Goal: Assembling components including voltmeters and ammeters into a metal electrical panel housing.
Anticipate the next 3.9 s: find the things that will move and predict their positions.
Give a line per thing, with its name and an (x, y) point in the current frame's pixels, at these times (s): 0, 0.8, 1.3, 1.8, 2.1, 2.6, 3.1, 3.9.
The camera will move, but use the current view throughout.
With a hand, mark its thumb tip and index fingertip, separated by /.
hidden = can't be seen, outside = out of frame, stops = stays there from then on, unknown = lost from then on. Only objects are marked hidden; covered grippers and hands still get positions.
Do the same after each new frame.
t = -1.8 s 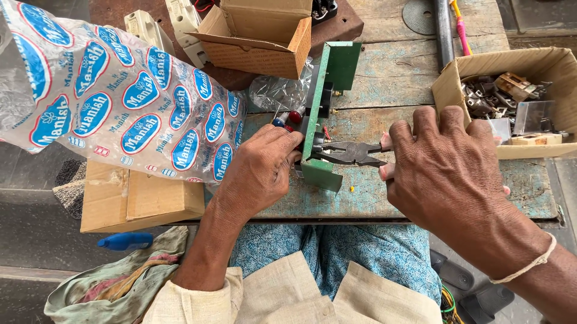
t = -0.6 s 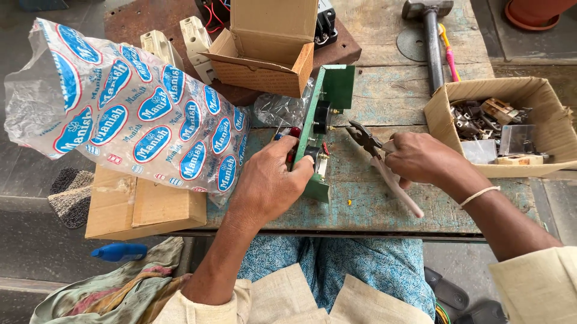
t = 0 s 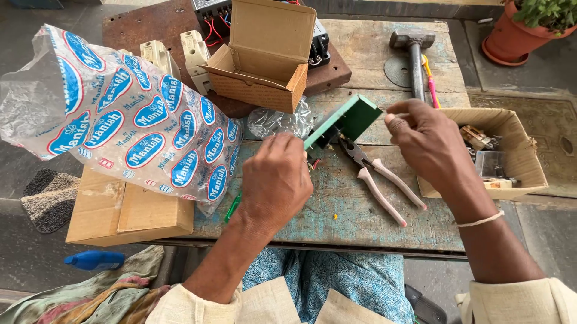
green metal panel with meters: (332, 133) (360, 176) (362, 171) (364, 171) (365, 171) (368, 170) (363, 161) (363, 161)
red indicator lamp cap: hidden (281, 167) (281, 167) (281, 167) (281, 167) (296, 173) (295, 146) (302, 149)
white lamp holder with metal ring: hidden (287, 174) (287, 174) (287, 174) (287, 174) (301, 167) (319, 159) hidden
left hand: (303, 155)/(298, 150) (310, 197)/(315, 176) (295, 174)/(292, 156) (298, 167)/(292, 151) (286, 158)/(281, 146) (298, 184)/(293, 170) (321, 163)/(315, 153) (322, 167)/(327, 144)
right hand: (391, 125)/(389, 124) (316, 159)/(316, 146) (315, 160)/(313, 147) (315, 160)/(313, 148) (315, 160)/(312, 148) (315, 159)/(313, 150) (317, 162)/(314, 148) (337, 150)/(330, 171)

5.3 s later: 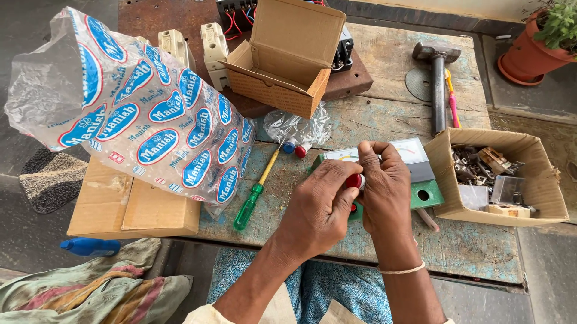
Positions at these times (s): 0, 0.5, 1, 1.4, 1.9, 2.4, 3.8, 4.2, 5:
red indicator lamp cap: (352, 182) (338, 161) (341, 164) (342, 165) (339, 165) (343, 171) (353, 169) (348, 170) (346, 168)
white lamp holder with metal ring: (362, 182) (352, 165) (355, 166) (350, 166) (347, 165) (351, 171) (360, 170) hidden hidden
left hand: (352, 187)/(357, 168) (339, 168)/(338, 151) (342, 174)/(345, 152) (342, 178)/(345, 154) (337, 174)/(342, 156) (342, 180)/(349, 162) (347, 182)/(347, 155) (354, 191)/(359, 155) (348, 180)/(347, 159)
right hand: (367, 144)/(360, 147) (349, 176)/(350, 156) (349, 176)/(353, 156) (357, 166)/(353, 158) (356, 167)/(350, 172) (357, 165)/(352, 182) (377, 164)/(359, 188) (366, 168)/(354, 185) (364, 172)/(356, 191)

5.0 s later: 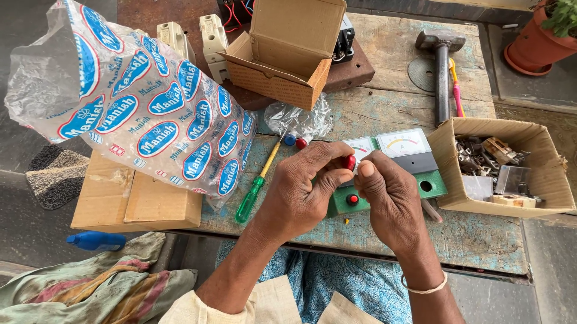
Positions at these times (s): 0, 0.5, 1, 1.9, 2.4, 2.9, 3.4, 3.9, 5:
left hand: (351, 174)/(350, 153) (350, 175)/(354, 154) (348, 176)/(348, 156) (347, 172)/(352, 150) (348, 174)/(353, 151) (347, 174)/(355, 151) (348, 172)/(356, 152) (354, 173)/(359, 155) (359, 154)/(343, 165)
right hand: (368, 166)/(360, 186) (369, 164)/(356, 185) (355, 171)/(343, 170) (361, 174)/(360, 147) (368, 174)/(360, 149) (371, 170)/(356, 149) (370, 168)/(353, 155) (362, 172)/(352, 167) (348, 183)/(355, 162)

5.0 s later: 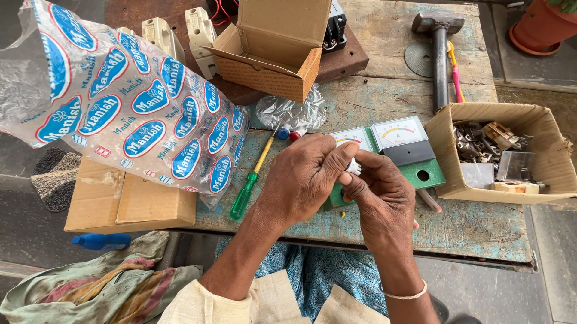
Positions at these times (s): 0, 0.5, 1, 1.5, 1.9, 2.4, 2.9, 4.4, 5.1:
red indicator lamp cap: hidden hidden hidden (345, 157) hidden hidden hidden (356, 155) (358, 152)
white lamp holder with metal ring: (353, 167) (352, 168) (358, 167) (363, 165) (361, 167) (362, 165) (361, 165) (369, 163) (371, 161)
left hand: (350, 148)/(335, 160) (358, 150)/(347, 156) (358, 154)/(335, 174) (358, 153)/(338, 156) (363, 149)/(340, 170) (362, 143)/(350, 166) (363, 146)/(349, 163) (363, 167)/(358, 148) (364, 167)/(368, 144)
right hand: (343, 178)/(350, 157) (343, 179)/(350, 155) (350, 179)/(357, 155) (352, 176)/(357, 154) (350, 178)/(356, 155) (351, 178)/(356, 154) (354, 178)/(358, 155) (365, 176)/(364, 154) (368, 175)/(366, 154)

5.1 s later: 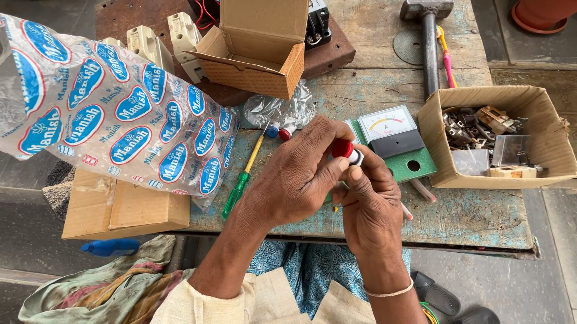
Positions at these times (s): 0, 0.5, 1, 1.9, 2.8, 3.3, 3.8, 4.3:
green metal panel with meters: (373, 151) (373, 151) (373, 151) (369, 151) (370, 130) (374, 129) (373, 128) (371, 125)
red indicator lamp cap: (342, 148) (344, 140) (350, 167) (356, 179) (348, 137) (340, 130) (340, 129) (338, 125)
white lamp holder with metal ring: (355, 157) (359, 158) (408, 170) (397, 172) (394, 172) (343, 149) (342, 145) (342, 141)
left hand: (345, 164)/(348, 140) (358, 151)/(342, 134) (351, 181)/(354, 158) (351, 189)/(356, 172) (337, 152)/(348, 128) (332, 145)/(337, 121) (329, 145)/(336, 121) (330, 140)/(336, 120)
right hand: (356, 171)/(353, 149) (364, 171)/(357, 150) (418, 181)/(404, 163) (408, 181)/(393, 168) (406, 182)/(391, 165) (345, 159)/(337, 146) (343, 155)/(342, 141) (334, 145)/(343, 132)

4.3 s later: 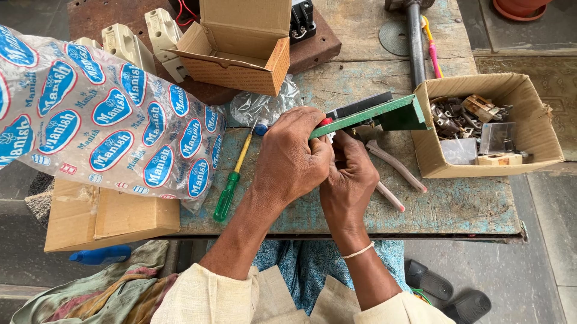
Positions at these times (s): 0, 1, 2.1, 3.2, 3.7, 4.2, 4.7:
green metal panel with meters: (359, 120) (356, 118) (347, 119) (346, 129) (345, 130) (347, 130) (349, 132)
red indicator lamp cap: (325, 121) (324, 118) (317, 131) hidden hidden hidden hidden
white lamp holder with metal ring: (330, 137) (329, 132) (332, 139) (337, 148) (335, 150) (337, 152) (340, 149)
left hand: (318, 137)/(323, 116) (316, 135)/(319, 113) (319, 149)/(319, 139) (321, 140)/(326, 146) (319, 137)/(324, 150) (325, 136)/(324, 154) (326, 140)/(329, 151)
right hand: (322, 141)/(331, 128) (317, 136)/(330, 131) (329, 146)/(341, 129) (327, 162)/(338, 144) (325, 162)/(339, 144) (327, 164)/(341, 146) (335, 158)/(341, 142)

